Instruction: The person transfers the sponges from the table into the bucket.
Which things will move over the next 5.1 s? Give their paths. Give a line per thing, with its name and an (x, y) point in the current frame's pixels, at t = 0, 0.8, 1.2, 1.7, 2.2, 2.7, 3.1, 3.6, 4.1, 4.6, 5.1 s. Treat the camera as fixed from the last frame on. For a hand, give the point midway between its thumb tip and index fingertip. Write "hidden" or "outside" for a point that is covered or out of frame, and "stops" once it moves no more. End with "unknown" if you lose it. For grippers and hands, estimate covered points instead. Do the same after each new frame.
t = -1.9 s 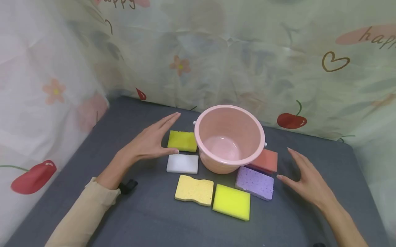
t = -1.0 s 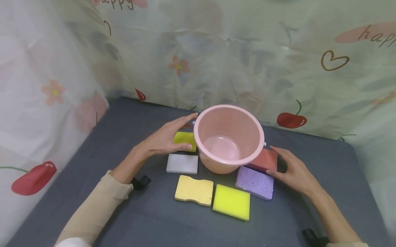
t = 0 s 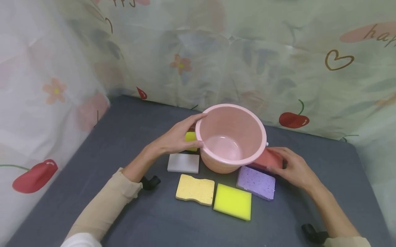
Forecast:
red sponge: (268, 159) (281, 153) (288, 151) (294, 144) (296, 136) (288, 131) (276, 127) (256, 124) (245, 122) (237, 127) (232, 130)
right hand: (264, 157) (281, 152) (287, 150) (296, 144) (298, 137) (288, 130) (276, 128) (256, 125) (245, 124) (237, 126) (232, 128)

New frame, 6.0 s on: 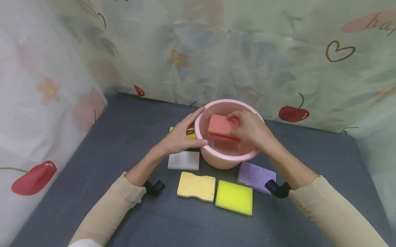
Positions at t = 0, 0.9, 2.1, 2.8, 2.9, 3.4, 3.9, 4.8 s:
red sponge: (224, 128) (225, 141) stops
right hand: (228, 125) (227, 127) (242, 127) (260, 132) (262, 133) (270, 140) (271, 152) (263, 168)

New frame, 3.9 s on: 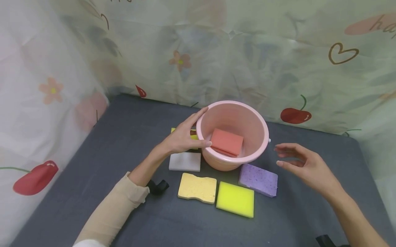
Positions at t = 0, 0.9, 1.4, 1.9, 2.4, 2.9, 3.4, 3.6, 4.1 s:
purple sponge: (259, 180) (259, 180) (259, 180) (260, 180) (261, 181) (264, 179) (279, 172) (285, 172) (300, 162)
right hand: (273, 154) (265, 169) (260, 176) (261, 178) (261, 177) (266, 173) (284, 167) (291, 166) (308, 158)

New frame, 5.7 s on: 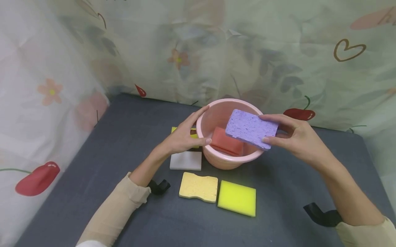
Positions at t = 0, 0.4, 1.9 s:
purple sponge: (251, 129) (238, 127) (227, 145)
right hand: (258, 129) (245, 126) (232, 139)

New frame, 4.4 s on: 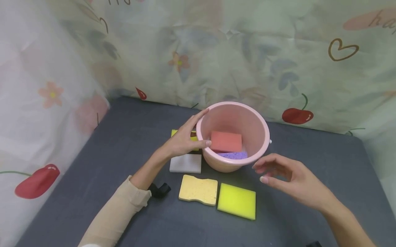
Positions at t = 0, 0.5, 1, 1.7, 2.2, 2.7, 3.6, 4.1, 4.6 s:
bright yellow sponge: (236, 201) (236, 201) (236, 201) (236, 200) (238, 201) (240, 200) (245, 185) (247, 161) (246, 135)
right hand: (256, 169) (251, 183) (242, 192) (238, 196) (237, 199) (240, 198) (247, 184) (250, 162) (248, 136)

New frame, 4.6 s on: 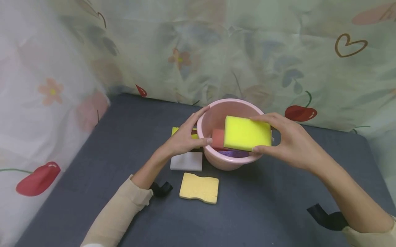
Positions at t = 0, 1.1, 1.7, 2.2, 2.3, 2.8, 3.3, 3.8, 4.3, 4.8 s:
bright yellow sponge: (247, 134) (230, 124) (228, 128) (228, 135) stops
left hand: (211, 123) (210, 123) (211, 123) (210, 123) (210, 123) (203, 123) (186, 128) (179, 132) (181, 134) (185, 136)
right hand: (250, 136) (232, 123) (231, 127) (230, 124) (230, 123) (244, 118) (264, 120) (265, 128) stops

